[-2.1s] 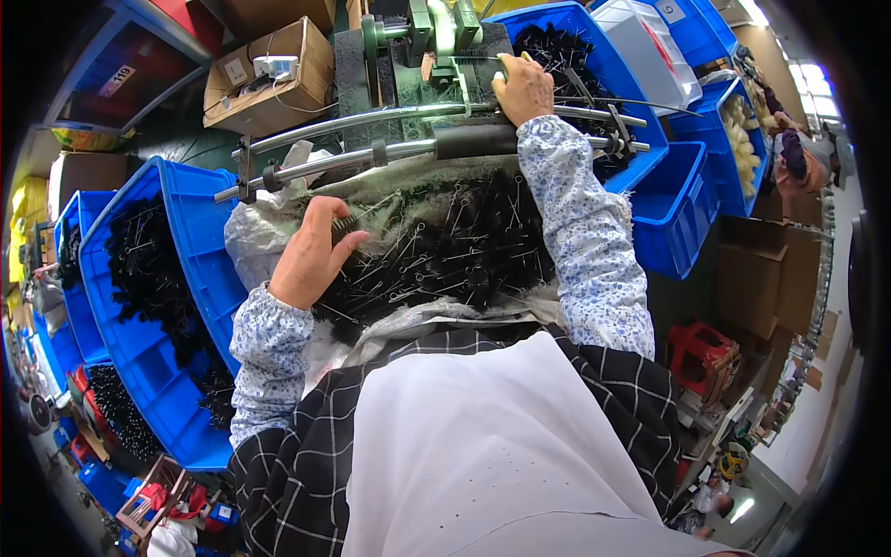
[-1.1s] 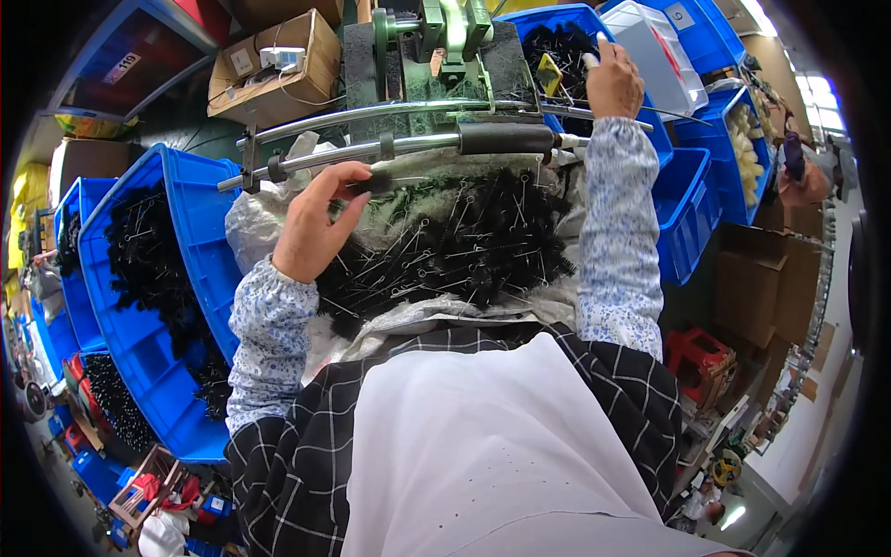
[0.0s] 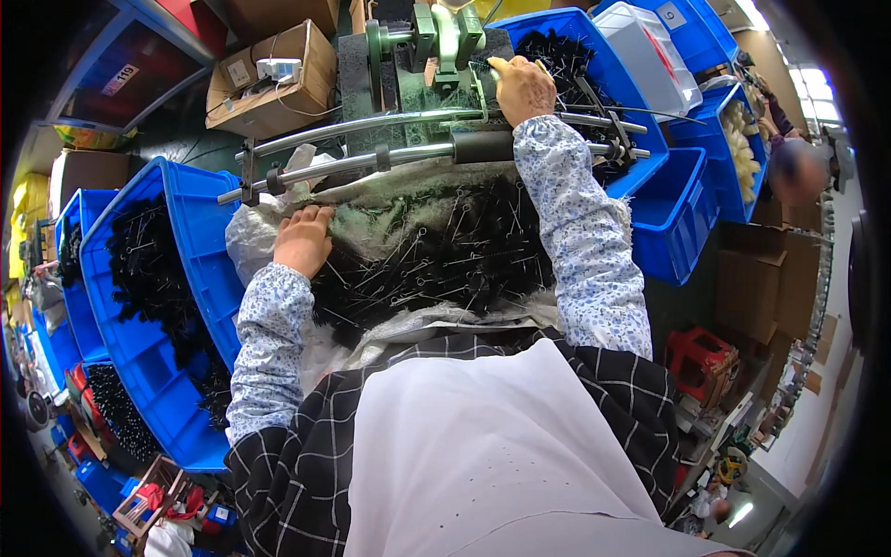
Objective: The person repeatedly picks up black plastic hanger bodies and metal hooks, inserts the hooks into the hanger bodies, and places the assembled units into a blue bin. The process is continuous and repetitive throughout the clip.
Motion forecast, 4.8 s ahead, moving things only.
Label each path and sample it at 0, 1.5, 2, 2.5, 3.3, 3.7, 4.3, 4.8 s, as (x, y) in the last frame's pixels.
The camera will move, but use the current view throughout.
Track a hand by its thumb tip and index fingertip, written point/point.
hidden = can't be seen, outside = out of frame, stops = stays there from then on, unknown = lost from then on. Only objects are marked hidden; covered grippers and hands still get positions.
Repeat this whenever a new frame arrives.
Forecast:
black wire-handled brush: (480, 65) (459, 69) (558, 51) hidden hidden hidden hidden hidden
black wire-handled brush: hidden (338, 187) (378, 195) (455, 86) (467, 63) (476, 64) (486, 64) hidden
black wire-handled brush: hidden hidden hidden hidden (328, 252) (324, 218) (326, 202) (385, 182)
sliding carriage with black grip: (491, 146) (456, 150) (491, 148) (491, 148) (485, 147) (479, 147) (487, 146) (492, 146)
left hand: (323, 237)/(327, 214) (337, 209)/(337, 183) (361, 209)/(373, 182) (349, 227)/(340, 193) (333, 261)/(327, 239) (326, 231)/(316, 205) (317, 220)/(314, 195) (382, 198)/(379, 169)
right hand: (500, 72)/(492, 63) (479, 78)/(484, 66) (578, 64)/(568, 53) (479, 108)/(473, 99) (488, 69)/(478, 59) (497, 81)/(504, 64) (502, 78)/(507, 64) (552, 75)/(552, 68)

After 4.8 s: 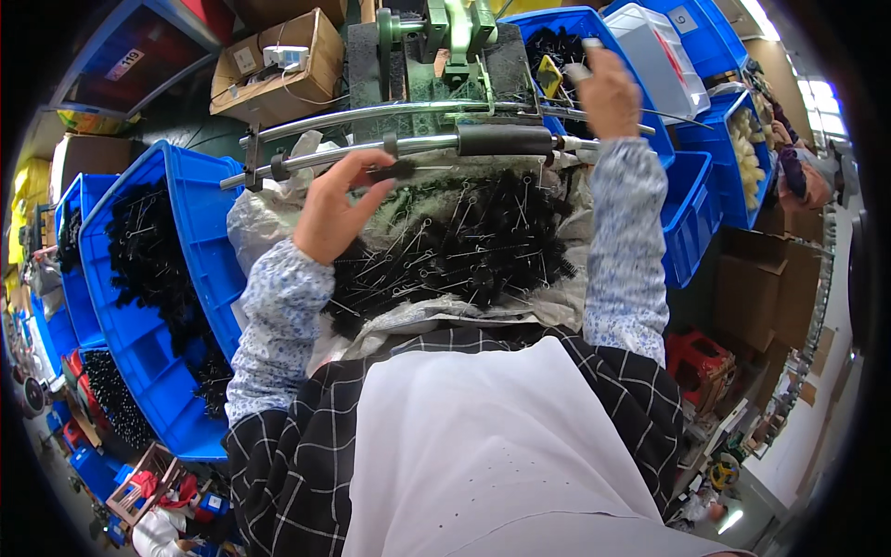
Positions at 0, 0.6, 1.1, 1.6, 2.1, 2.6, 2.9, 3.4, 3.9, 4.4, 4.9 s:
black wire-handled brush: (394, 170) (492, 60) (488, 53) (461, 62) (538, 61) hidden hidden hidden hidden hidden hidden
black wire-handled brush: hidden hidden (335, 217) (333, 197) (360, 184) (429, 155) (505, 67) (492, 59) (503, 58) (468, 63) (563, 56)
black wire-handled brush: hidden hidden hidden hidden hidden hidden hidden (332, 252) (318, 219) (339, 205) (378, 179)
sliding carriage with black grip: (504, 139) (500, 140) (497, 139) (445, 142) (519, 138) (519, 138) (511, 140) (507, 140) (506, 140) (464, 141) (507, 141)
left hand: (390, 186)/(389, 157) (353, 260)/(352, 237) (348, 227)/(346, 211) (340, 206)/(338, 186) (347, 203)/(343, 179) (418, 182)/(415, 160) (346, 263)/(346, 238) (342, 263)/(340, 242) (330, 228)/(321, 208) (334, 221)/(334, 198) (363, 196)/(363, 170)
right hand: (566, 72)/(566, 65) (514, 66)/(507, 54) (504, 65)/(505, 48) (478, 69)/(483, 63) (543, 61)/(541, 54) (459, 153)/(451, 134) (520, 74)/(511, 62) (508, 63)/(501, 50) (521, 76)/(530, 58) (488, 72)/(494, 56) (583, 56)/(580, 53)

